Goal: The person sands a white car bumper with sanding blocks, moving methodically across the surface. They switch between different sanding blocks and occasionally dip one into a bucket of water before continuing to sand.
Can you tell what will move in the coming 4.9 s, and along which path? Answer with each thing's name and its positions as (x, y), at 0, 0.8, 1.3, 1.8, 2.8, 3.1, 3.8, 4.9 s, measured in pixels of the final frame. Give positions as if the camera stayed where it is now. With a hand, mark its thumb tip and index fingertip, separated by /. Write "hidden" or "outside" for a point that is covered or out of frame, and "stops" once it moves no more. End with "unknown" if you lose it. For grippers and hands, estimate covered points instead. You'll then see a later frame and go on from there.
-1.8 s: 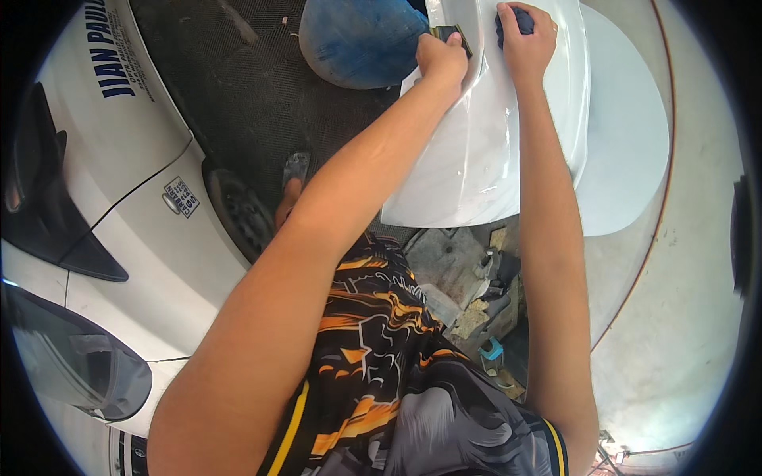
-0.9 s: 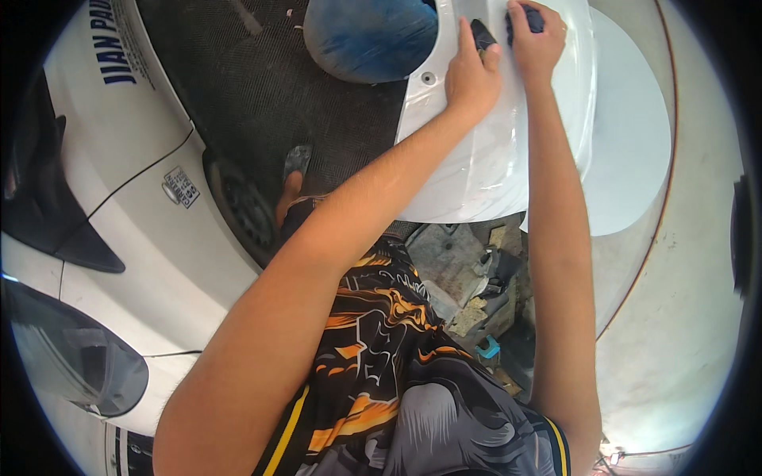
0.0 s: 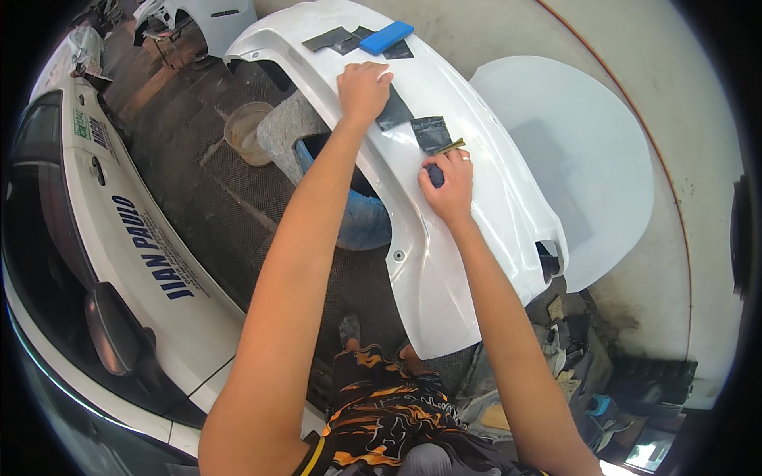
black sandpaper piece: (398, 49) (407, 56) (381, 148) (349, 272) (424, 218) (413, 211) (419, 217) (421, 215)
left hand: (389, 76)/(387, 68) (430, 76)/(421, 69) (389, 43)/(389, 51) (342, 249)/(336, 244) (436, 220)/(419, 200) (429, 219)/(414, 197) (431, 223)/(420, 202) (428, 218)/(422, 207)
right hand: (424, 172)/(428, 166) (421, 178)/(426, 170) (422, 171)/(427, 163) (418, 169)/(427, 157) (416, 176)/(419, 165) (417, 175)/(420, 167) (409, 177)/(421, 167) (413, 172)/(421, 162)

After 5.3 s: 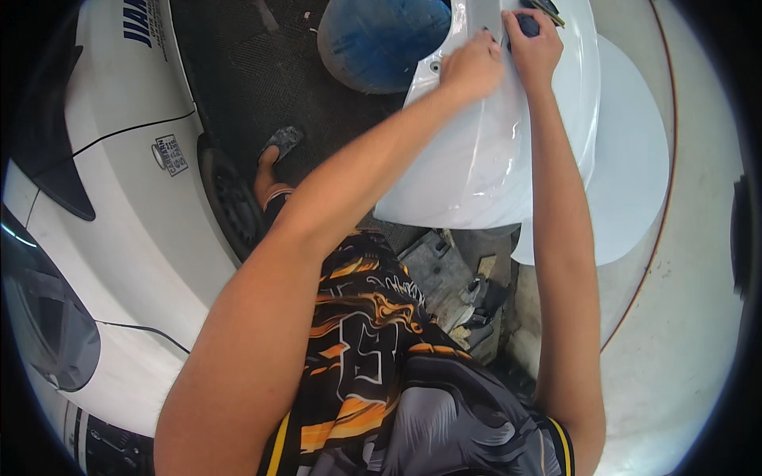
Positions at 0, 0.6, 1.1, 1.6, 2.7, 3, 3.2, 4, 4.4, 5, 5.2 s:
black sandpaper piece: (488, 36) (442, 7) (486, 66) (487, 62) (422, 33) (448, 37) (459, 34) (441, 23) (486, 68) (491, 47) (488, 58)
left hand: (495, 51)/(488, 38) (446, 16)/(456, 31) (493, 70)/(487, 52) (482, 74)/(481, 63) (432, 29)/(433, 34) (439, 46)/(441, 39) (442, 32)/(445, 20) (451, 42)/(442, 28) (495, 75)/(490, 52) (485, 72)/(483, 52) (490, 75)/(483, 50)

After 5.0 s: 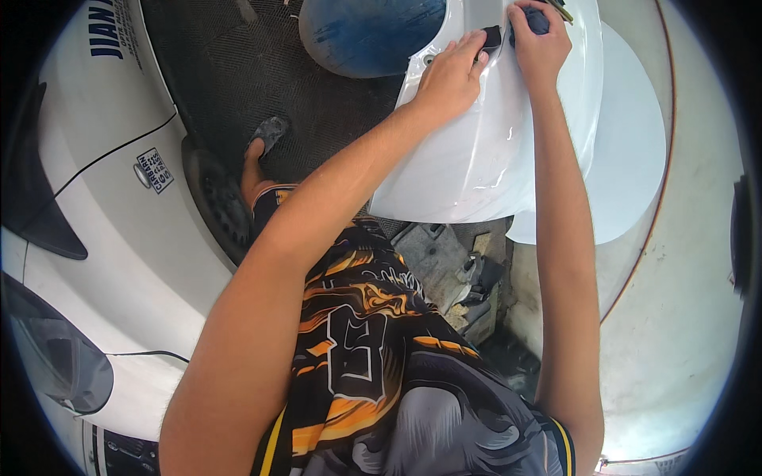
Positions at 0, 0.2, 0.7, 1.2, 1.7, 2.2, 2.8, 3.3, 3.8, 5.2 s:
black sandpaper piece: (489, 38) (486, 50) (488, 44) (485, 42) (492, 50) (491, 53) (484, 35) (481, 48) (481, 44) (499, 57)
dark blue wet rag: (535, 23) (531, 22) (531, 19) (531, 18) (532, 19) (532, 20) (534, 18) (533, 19) (533, 20) (531, 43)
right hand: (514, 8)/(520, 7) (511, 6)/(519, 5) (509, 4)/(517, 2) (516, 5)/(523, 3) (517, 7)/(525, 4) (519, 6)/(526, 4) (517, 6)/(523, 4) (518, 6)/(526, 4) (513, 5)/(519, 4) (537, 19)/(530, 30)

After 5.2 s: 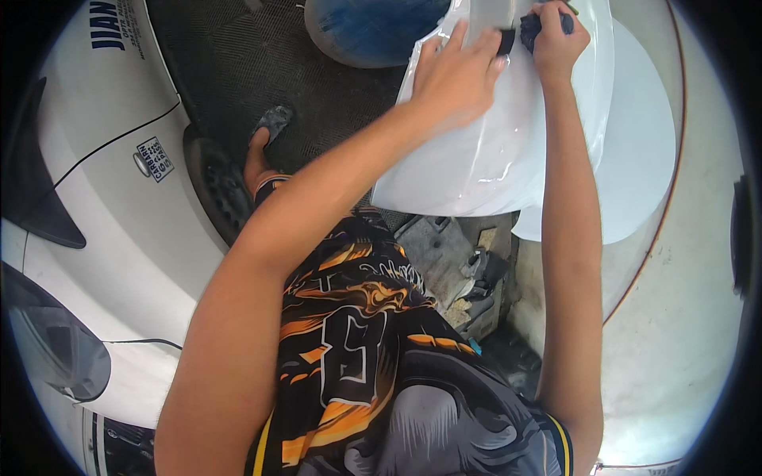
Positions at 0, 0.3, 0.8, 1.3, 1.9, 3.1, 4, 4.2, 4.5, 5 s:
black sandpaper piece: (505, 42) (499, 46) (501, 37) (501, 39) (500, 41) (502, 51) (498, 41) (496, 40) (490, 24) (498, 53)
left hand: (496, 62)/(495, 33) (499, 54)/(495, 26) (496, 47)/(494, 21) (476, 21)/(475, 13) (485, 61)/(491, 40) (498, 83)/(504, 50) (496, 59)/(496, 34) (498, 59)/(497, 31) (497, 43)/(492, 15) (495, 63)/(495, 40)
right hand: (544, 4)/(537, 15) outside/(538, 12) outside/(537, 11) (542, 0)/(536, 14) (536, 6)/(529, 9) (542, 21)/(535, 22) (540, 14)/(533, 17) (536, 10)/(531, 13) stops

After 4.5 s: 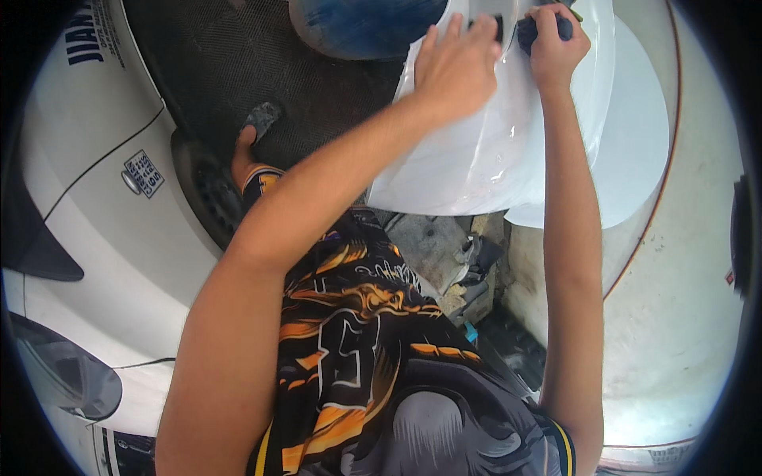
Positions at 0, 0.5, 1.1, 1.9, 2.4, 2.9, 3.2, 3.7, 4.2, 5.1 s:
black sandpaper piece: (493, 29) (500, 61) (498, 42) (499, 47) (497, 57) (496, 52) (494, 49) (495, 43) (493, 69) (512, 48)
left hand: (500, 50)/(494, 19) (498, 72)/(497, 45) (489, 70)/(492, 47) (495, 64)/(493, 40) (496, 66)/(498, 49) (468, 5)/outside (487, 76)/(488, 47) (493, 69)/(494, 43) (491, 88)/(500, 59) (498, 70)/(504, 42)

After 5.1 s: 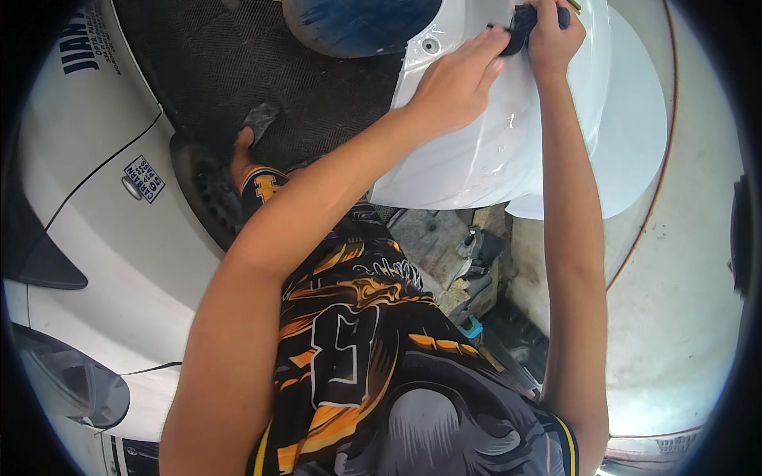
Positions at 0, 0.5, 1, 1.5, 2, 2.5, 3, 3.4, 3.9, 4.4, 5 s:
black sandpaper piece: (507, 40) (499, 38) (491, 46) (495, 26) (491, 47) (486, 57) (481, 44) (479, 42) (500, 32) (470, 56) outside
dark blue wet rag: (531, 20) (529, 17) (529, 19) (531, 20) (532, 18) (531, 21) (530, 20) (531, 20) (526, 24) (526, 17) (513, 17)
left hand: (494, 63)/(499, 35) (485, 63)/(491, 38) (485, 59)/(487, 39) (491, 42)/(495, 28) (480, 66)/(485, 46) (483, 67)/(491, 44) (466, 56)/(472, 38) (465, 53)/(470, 39) (494, 67)/(493, 35) (462, 62)/(468, 37) (578, 1)/outside
right hand: outside/(535, 8) outside/(535, 7) outside/(533, 6) outside/(535, 6) outside/(536, 7) outside/(534, 8) outside/(534, 6) outside/(535, 6) outside/(532, 3) outside/(532, 8) (503, 5)/(508, 9)

